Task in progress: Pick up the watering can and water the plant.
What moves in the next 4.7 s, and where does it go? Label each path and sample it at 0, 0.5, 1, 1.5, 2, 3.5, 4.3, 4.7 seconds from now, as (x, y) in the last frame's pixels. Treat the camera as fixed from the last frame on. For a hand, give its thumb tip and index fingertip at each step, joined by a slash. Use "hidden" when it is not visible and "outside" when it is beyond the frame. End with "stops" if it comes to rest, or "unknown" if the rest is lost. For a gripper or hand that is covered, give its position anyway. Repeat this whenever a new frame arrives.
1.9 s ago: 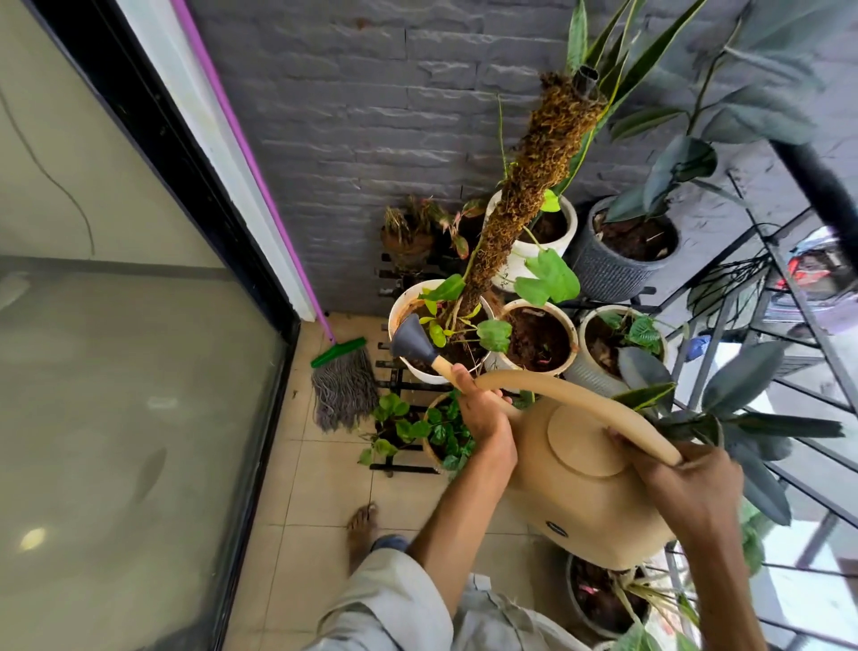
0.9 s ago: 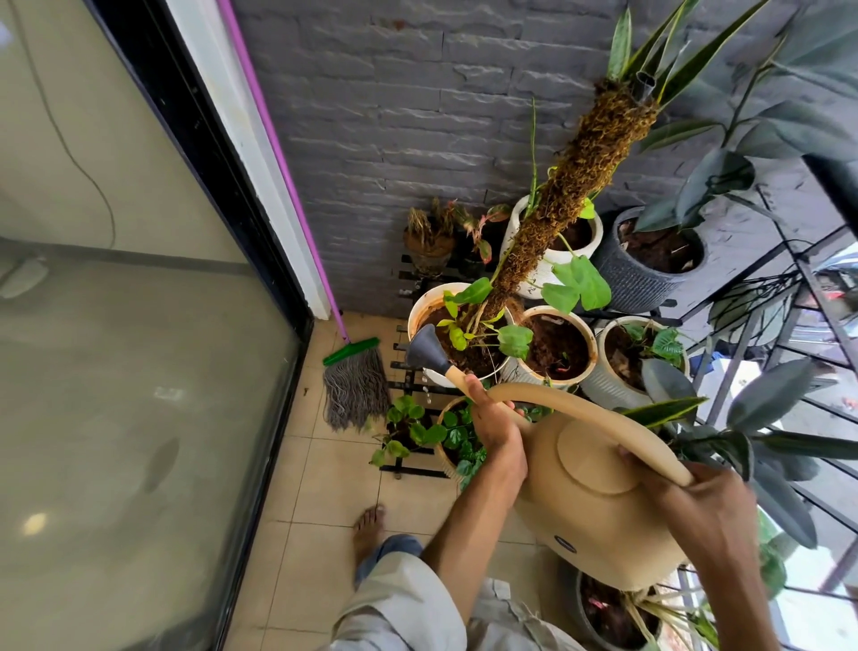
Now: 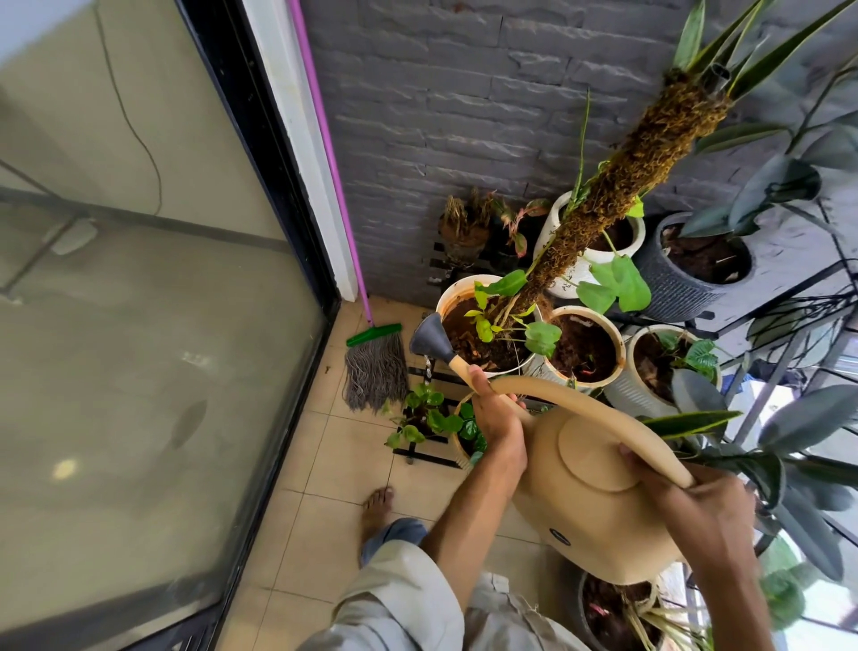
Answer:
beige watering can: (593, 483) (582, 479) (605, 473) (659, 505) (678, 541) (665, 510) (726, 571) (754, 569)
left hand: (473, 368)/(501, 382) (467, 364)/(496, 381) (512, 332)/(525, 349) (563, 348)/(575, 367) (582, 385)/(603, 415) (564, 370)/(592, 395) (599, 414)/(627, 443) (635, 403)/(663, 436)
right hand: (625, 461)/(645, 493) (617, 456)/(632, 484) (657, 470)/(660, 486) (715, 493)/(719, 509) (737, 520)/(746, 542) (712, 490)/(722, 499) (796, 549)/(805, 572) (817, 555)/(826, 590)

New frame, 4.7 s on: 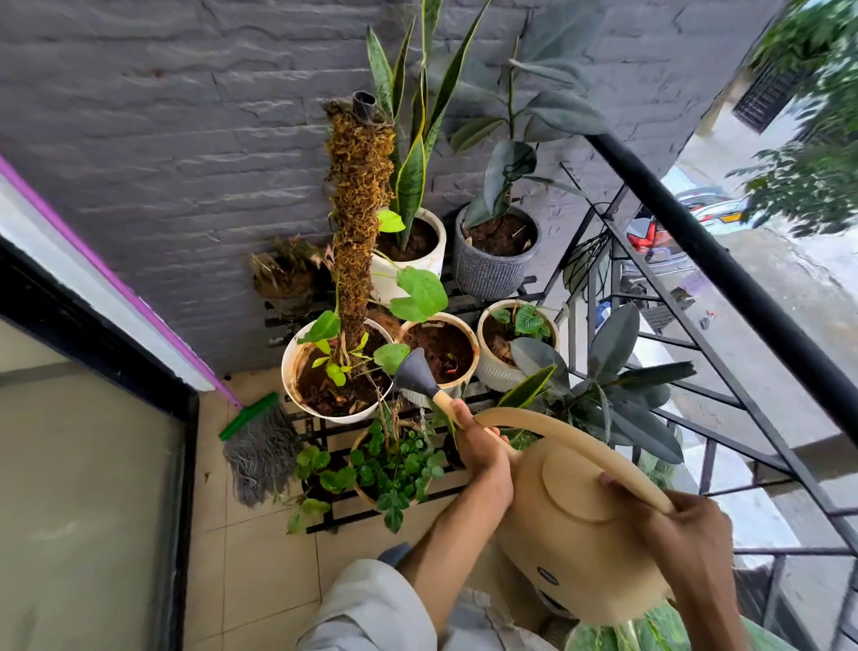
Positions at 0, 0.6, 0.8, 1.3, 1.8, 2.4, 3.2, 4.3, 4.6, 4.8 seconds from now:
beige watering can: (582, 515) (588, 473) (594, 481) (592, 534) (577, 516) (589, 527) (585, 522) (661, 516) (741, 498) (810, 484)
left hand: (459, 401)/(493, 420) (483, 347)/(493, 364) (504, 342)/(515, 360) (533, 376)/(549, 406) (533, 368)/(546, 413) (533, 377)/(545, 421) (549, 367)/(557, 410) (665, 337)/(659, 400) (702, 327)/(708, 390) (740, 307)/(729, 370)
right hand: (609, 484)/(628, 509) (627, 478)/(636, 487) (636, 489)/(647, 503) (632, 527)/(644, 549) (616, 507)/(628, 537) (627, 508)/(645, 533) (630, 523)/(639, 547) (745, 526)/(740, 594) (833, 490)/(831, 549) outside

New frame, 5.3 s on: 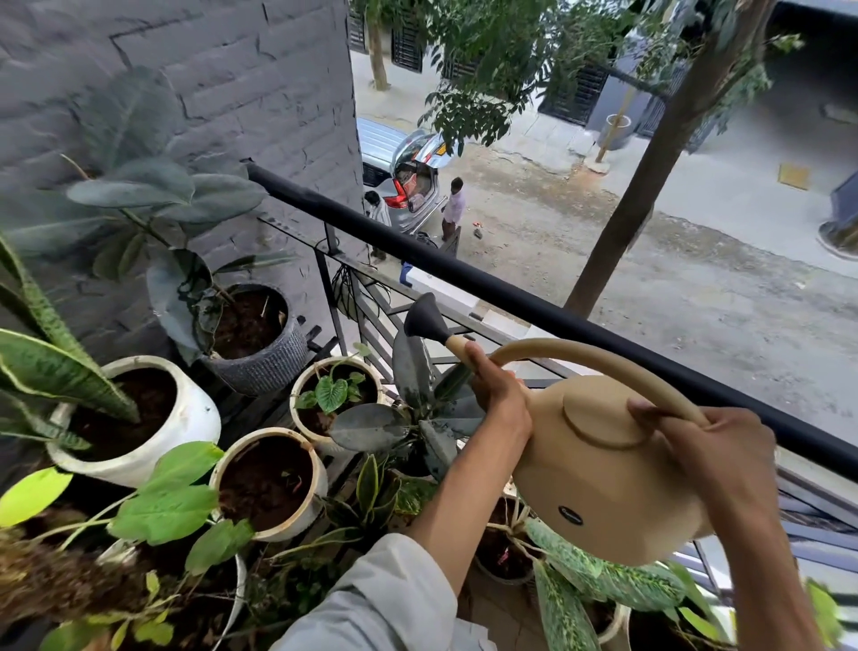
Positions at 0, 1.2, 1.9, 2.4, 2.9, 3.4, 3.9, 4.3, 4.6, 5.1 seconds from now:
beige watering can: (603, 456) (608, 460) (613, 494) (573, 497) (549, 485) (605, 485) (658, 496) (653, 491) (637, 488) (658, 524)
left hand: (465, 331)/(507, 358) (489, 321)/(526, 359) (486, 360)/(522, 388) (431, 375)/(473, 401) (413, 368)/(454, 391) (473, 356)/(510, 383) (529, 355)/(560, 383) (522, 362)/(556, 390) (489, 367)/(522, 384) (503, 398)/(534, 418)
right hand: (627, 401)/(650, 437) (644, 412)/(656, 446) (644, 444)/(655, 467) (589, 447)/(609, 483) (568, 437)/(585, 467) (632, 437)/(649, 469) (692, 452)/(707, 483) (691, 447)/(714, 495) (665, 445)/(689, 486) (687, 479)/(703, 503)

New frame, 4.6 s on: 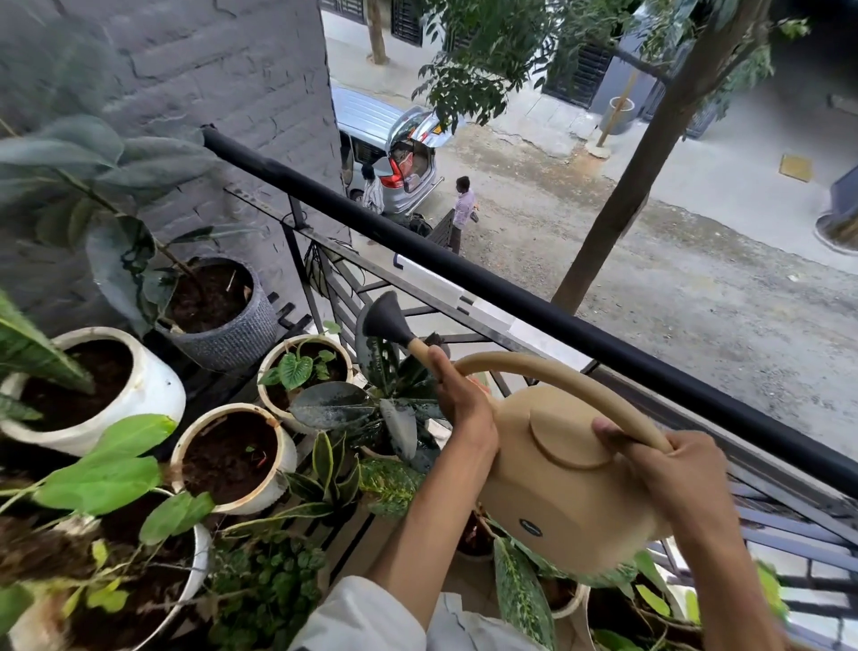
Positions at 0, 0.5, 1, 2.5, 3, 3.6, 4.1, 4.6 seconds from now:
beige watering can: (571, 470) (582, 505) (613, 544) outside outside outside outside outside
left hand: (437, 346)/(475, 365) (438, 376)/(480, 399) (452, 407)/(494, 415) (619, 520)/(634, 545) (633, 564)/(652, 596) (607, 545)/(637, 578) (591, 525)/(616, 558) (591, 513)/(620, 545)
right hand: (595, 427)/(617, 469) (611, 461)/(625, 485) (642, 501)/(667, 546) outside outside outside outside outside

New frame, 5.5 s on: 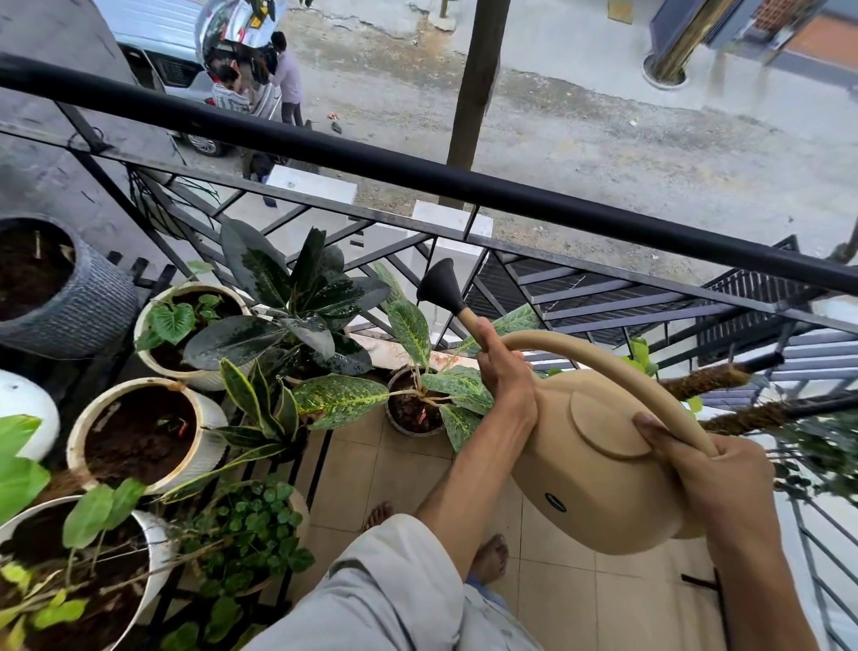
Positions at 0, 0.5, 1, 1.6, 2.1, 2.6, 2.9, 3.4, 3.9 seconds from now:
beige watering can: (601, 451) (612, 470) (623, 487) (683, 499) (819, 542) (768, 556) (704, 556) (655, 503) (661, 476)
left hand: (486, 316)/(518, 341) (492, 329)/(523, 354) (502, 338)/(531, 360) (591, 350)/(593, 362) (715, 413)/(676, 411) (648, 451)/(628, 460) (597, 460)/(604, 473) (568, 433)/(579, 444) (562, 418)/(566, 429)
right hand: (634, 421)/(660, 464) (649, 443)/(663, 471) (668, 465)/(695, 514) (736, 498)/(773, 545) outside (809, 548)/outside (723, 526)/(753, 538) (664, 474)/(680, 480) (662, 449)/(685, 447)

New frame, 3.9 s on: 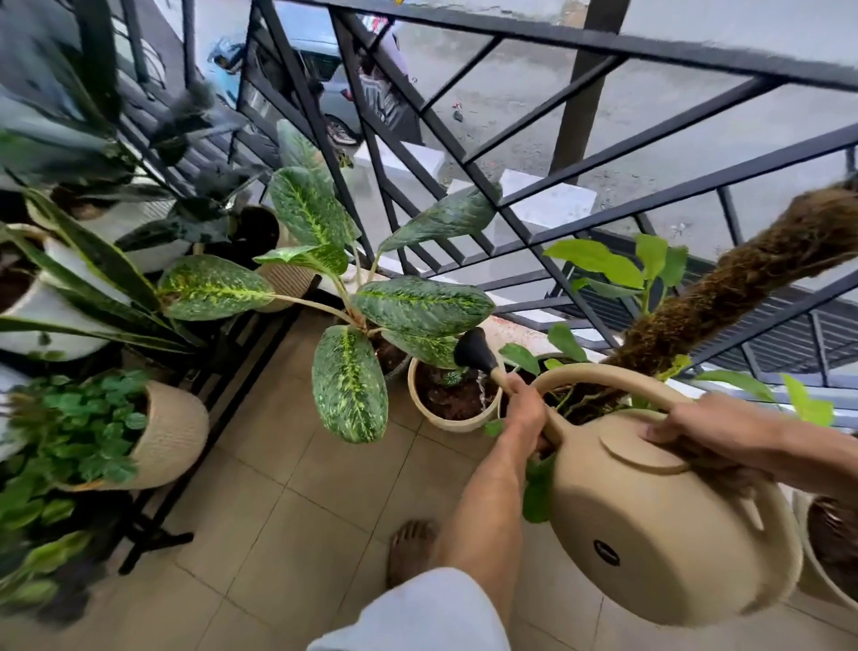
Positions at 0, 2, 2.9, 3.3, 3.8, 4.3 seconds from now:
beige watering can: (654, 507) outside outside outside (817, 650) outside
left hand: (508, 373)/(531, 403) (748, 531)/(704, 506) (639, 445)/(657, 484) (652, 458)/(654, 471) (675, 474)/(657, 476) (831, 580)/(767, 538)
right hand: (648, 442)/(696, 443) outside (835, 603)/outside outside outside outside

